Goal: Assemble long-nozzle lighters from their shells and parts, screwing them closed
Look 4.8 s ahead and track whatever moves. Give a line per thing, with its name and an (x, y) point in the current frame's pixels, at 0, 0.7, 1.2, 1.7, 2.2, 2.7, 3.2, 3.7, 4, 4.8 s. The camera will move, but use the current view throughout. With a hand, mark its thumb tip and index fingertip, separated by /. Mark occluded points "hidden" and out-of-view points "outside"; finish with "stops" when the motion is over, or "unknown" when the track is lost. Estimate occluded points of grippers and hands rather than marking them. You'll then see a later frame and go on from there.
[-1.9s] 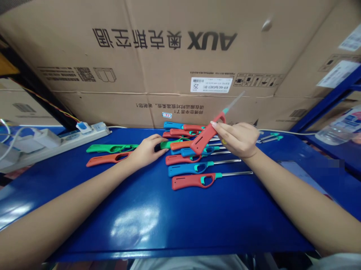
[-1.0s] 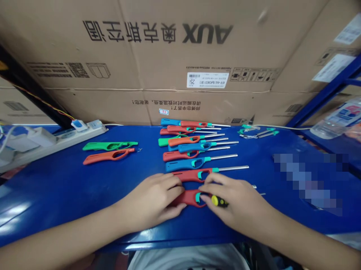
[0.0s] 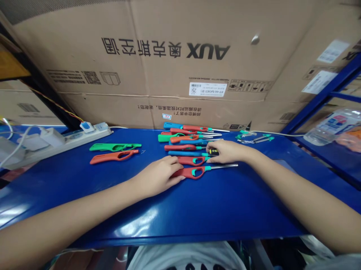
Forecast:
red long-nozzle lighter: (192, 173) (185, 155) (187, 160) (184, 162) (178, 164) (175, 166) (191, 173) stops
black and yellow screwdriver: (213, 151) (208, 132) (206, 128) (164, 122) (167, 132) (157, 142) (196, 139) (204, 148) (204, 148) (203, 153)
red long-nozzle lighter: (192, 160) (185, 148) (175, 156) stops
blue long-nozzle lighter: (186, 154) (185, 139) (187, 142) (188, 148) (190, 160) stops
red long-nozzle lighter: (180, 148) (182, 131) (184, 132) (185, 136) (186, 141) (187, 146) stops
left hand: (184, 177)/(182, 174) (179, 160)/(180, 157) (182, 165)/(184, 156) (182, 166)/(186, 155) (180, 167)/(184, 160) (179, 169)/(184, 162) (186, 183)/(190, 168) (181, 172)/(182, 168) (177, 169)/(179, 169) (178, 175)/(181, 175)
right hand: (208, 161)/(208, 154) (203, 136)/(204, 135) (204, 136)/(202, 130) (150, 121)/(157, 128) (150, 131)/(154, 135) (142, 142)/(147, 144) (204, 115)/(199, 132) (217, 125)/(206, 141) (218, 126)/(207, 142) (210, 134)/(205, 147)

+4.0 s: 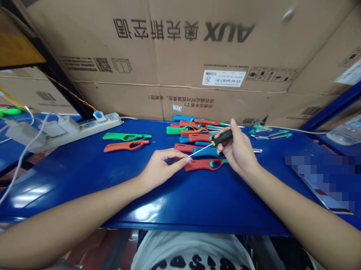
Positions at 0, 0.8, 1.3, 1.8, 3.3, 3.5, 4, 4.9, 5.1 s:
red long-nozzle lighter: (204, 164) (206, 164) (206, 164) (205, 164) (206, 164) (206, 164) (205, 166) (206, 173) (206, 173)
black and yellow screwdriver: (219, 140) (219, 145) (220, 146) (224, 144) (221, 142) (219, 138) (217, 138) (210, 147) (209, 147)
left hand: (190, 160)/(191, 161) (190, 167)/(193, 167) (191, 168)/(193, 167) (190, 164)/(191, 162) (192, 163)/(192, 156) (193, 166)/(194, 159) (192, 174)/(197, 159) (196, 181)/(196, 175) (195, 181)/(196, 174)
right hand: (238, 116)/(222, 134) (229, 124)/(221, 139) (229, 127)/(223, 142) (237, 123)/(225, 138) (224, 136)/(222, 136) (219, 143)/(219, 125) (212, 145)/(221, 120) (204, 158)/(207, 130) (204, 159)/(205, 129)

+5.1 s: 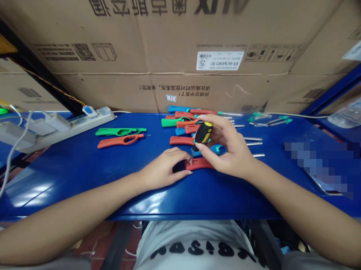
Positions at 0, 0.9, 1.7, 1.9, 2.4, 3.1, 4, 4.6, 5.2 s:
red long-nozzle lighter: (202, 164) (197, 164) (204, 161) (202, 164) (200, 164) (200, 164) (200, 165) (196, 168) (200, 165)
black and yellow screwdriver: (202, 137) (186, 131) (202, 132) (195, 131) (194, 139) (194, 139) (199, 137) (197, 143) (191, 142)
right hand: (198, 150)/(197, 117) (185, 138)/(171, 120) (193, 133)/(189, 120) (198, 126)/(183, 117) (190, 142)/(182, 127) (192, 139)/(181, 126) (189, 142)/(183, 128) (185, 149)/(180, 135) (192, 142)/(178, 130)

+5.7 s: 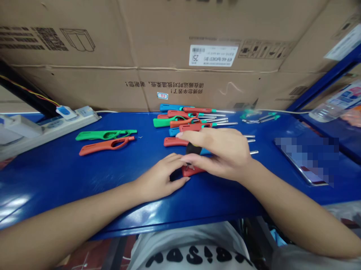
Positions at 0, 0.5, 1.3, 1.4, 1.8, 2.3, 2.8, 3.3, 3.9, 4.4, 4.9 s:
red long-nozzle lighter: (195, 170) (193, 170) (196, 169) (196, 168) (194, 170) (194, 169) (192, 170) (194, 165) (197, 160) (190, 138) (182, 112)
black and yellow screwdriver: (192, 151) (187, 156) (193, 155) (190, 150) (190, 150) (192, 150) (187, 159) (185, 161) (227, 135) (233, 135) (226, 139)
red long-nozzle lighter: (175, 142) (175, 142) (175, 142) (175, 142) (175, 142) (175, 142) (175, 142) (175, 142) (175, 142) (183, 145) (184, 152)
left hand: (188, 178)/(194, 169) (188, 178)/(193, 170) (189, 179)/(193, 171) (189, 178)/(194, 170) (189, 178)/(195, 169) (189, 178)/(195, 169) (188, 177)/(194, 170) (188, 175)/(193, 169) (181, 168)/(189, 157) (170, 137)/(178, 127) (174, 114)/(171, 110)
right hand: (186, 155)/(176, 141) (193, 155)/(167, 148) (196, 152)/(177, 143) (197, 146)/(175, 139) (193, 150)/(174, 139) (191, 149)/(177, 140) (180, 163)/(167, 157) (173, 184)/(174, 161) (228, 142)/(220, 137) (235, 145)/(222, 134) (231, 145)/(227, 143)

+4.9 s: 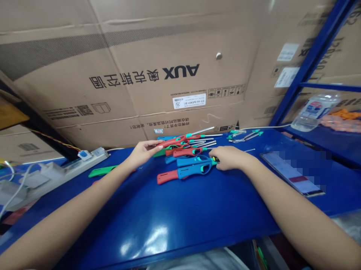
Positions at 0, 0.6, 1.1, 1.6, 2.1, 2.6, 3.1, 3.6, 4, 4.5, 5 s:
red long-nozzle lighter: (174, 143) (184, 138) hidden hidden hidden hidden hidden hidden hidden hidden hidden
black and yellow screwdriver: (215, 160) (212, 146) (201, 134) (195, 134) (194, 134) (200, 137) (206, 149) (216, 155) (235, 144) (243, 142) (242, 144)
red long-nozzle lighter: (171, 176) (155, 158) (159, 139) (160, 136) hidden hidden hidden hidden hidden hidden hidden
blue long-nozzle lighter: (195, 170) (188, 148) (184, 137) (180, 135) (179, 135) (181, 136) (184, 138) stops
red long-nozzle lighter: (186, 152) (186, 152) (186, 152) (186, 152) (194, 163) (191, 157) (191, 159) (188, 166) stops
blue long-nozzle lighter: (189, 161) (189, 161) (189, 161) (180, 157) (184, 156) (174, 150) (181, 154) (174, 161) stops
orange lighter shell half: (109, 180) (109, 180) (109, 180) (109, 180) (109, 180) (109, 180) (109, 180) (109, 180) (120, 175) (117, 179) (119, 187)
left hand: (166, 146)/(165, 142) (164, 152)/(167, 143) (170, 164)/(158, 141) (175, 162)/(161, 137) (190, 179)/(193, 168) (180, 165)/(183, 166) (178, 167)/(182, 167) (165, 167)/(168, 169) (118, 181)/(120, 173) (105, 187)/(114, 176) (109, 194)/(116, 189)
right hand: (221, 165)/(216, 163) (211, 153)/(207, 152) (202, 142)/(199, 138) (192, 141)/(195, 138) (190, 138)/(193, 137) (197, 144)/(197, 137) (204, 157)/(202, 151) (213, 161)/(216, 161) (238, 147)/(233, 149) (246, 145)/(241, 145) unknown

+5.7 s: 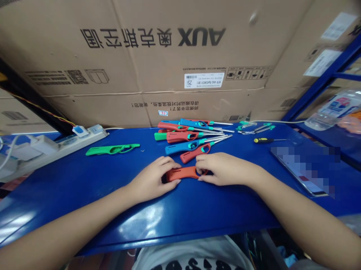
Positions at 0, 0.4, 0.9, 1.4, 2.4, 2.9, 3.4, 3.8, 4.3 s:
orange lighter shell half: (184, 173) (186, 169) (187, 162) (188, 168) (193, 168) stops
orange lighter shell half: hidden (186, 172) (188, 168) (194, 190) (195, 186) (195, 186) (195, 185) (187, 178) (186, 177)
metal lighter nozzle with wires: hidden hidden hidden hidden (252, 133) (256, 130) (254, 125) (230, 120) (192, 155)
left hand: (179, 182)/(184, 171) (178, 176)/(181, 167) (179, 174)/(178, 165) (179, 172)/(180, 165) (179, 192)/(180, 185) (179, 192)/(179, 185) (179, 191)/(179, 184) (173, 184)/(170, 182) (169, 161)/(162, 145)
right hand: (202, 179)/(203, 178) (203, 174)/(205, 171) (202, 158)/(204, 160) (200, 173)/(213, 173) (254, 131)/(253, 133) (260, 134)/(257, 131) (255, 125)/(251, 127) (233, 122)/(228, 117) (198, 159)/(196, 156)

